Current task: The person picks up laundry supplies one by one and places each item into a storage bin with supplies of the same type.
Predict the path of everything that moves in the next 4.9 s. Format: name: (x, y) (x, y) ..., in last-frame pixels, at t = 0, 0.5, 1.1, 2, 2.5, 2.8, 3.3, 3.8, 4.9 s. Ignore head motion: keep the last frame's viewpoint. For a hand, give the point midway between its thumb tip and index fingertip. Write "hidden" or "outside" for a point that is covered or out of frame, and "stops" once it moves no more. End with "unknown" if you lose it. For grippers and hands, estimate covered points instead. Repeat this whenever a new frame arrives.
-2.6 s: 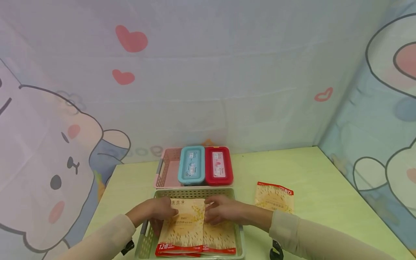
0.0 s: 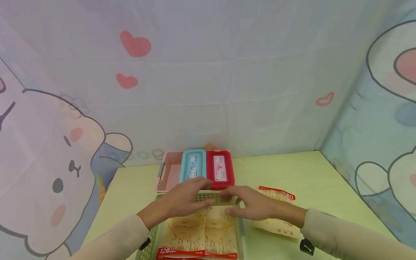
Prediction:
left hand: (213, 189) (219, 190) (232, 197) (247, 203) (259, 213) (257, 223) stops
right hand: (219, 198) (224, 198) (235, 195) (256, 199) (265, 210) (269, 217) (273, 224) stops

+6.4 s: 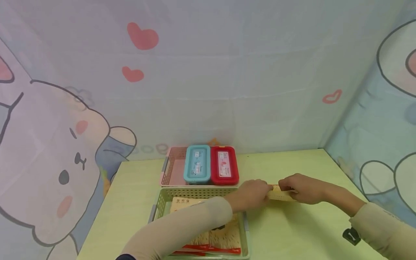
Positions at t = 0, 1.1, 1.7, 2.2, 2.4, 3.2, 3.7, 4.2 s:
yellow laundry pouch with red stripe: (281, 194) (282, 185) (281, 180) (279, 173) (276, 170) (266, 156) (257, 155) (248, 154)
left hand: (263, 191) (262, 182) (260, 175) (259, 168) (257, 164) (242, 154) (234, 154) (226, 153)
right hand: (282, 189) (287, 183) (290, 172) (287, 164) (286, 159) (282, 147) (274, 145) (267, 146)

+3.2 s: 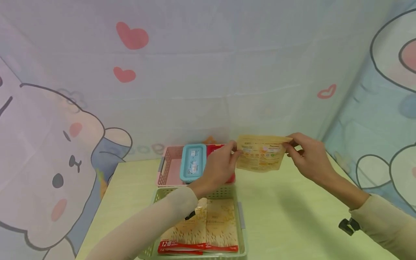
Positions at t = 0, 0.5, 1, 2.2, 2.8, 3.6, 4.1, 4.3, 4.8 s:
yellow laundry pouch with red stripe: (261, 153) (252, 153) (243, 153) (226, 164) (217, 177) (216, 199) (213, 210) (212, 211) (214, 217)
left hand: (238, 152) (229, 153) (221, 151) (206, 155) (198, 167) (198, 188) (197, 197) (196, 199) (195, 211)
right hand: (277, 144) (269, 142) (262, 144) (243, 154) (234, 163) (232, 181) (229, 190) (226, 193) (226, 201)

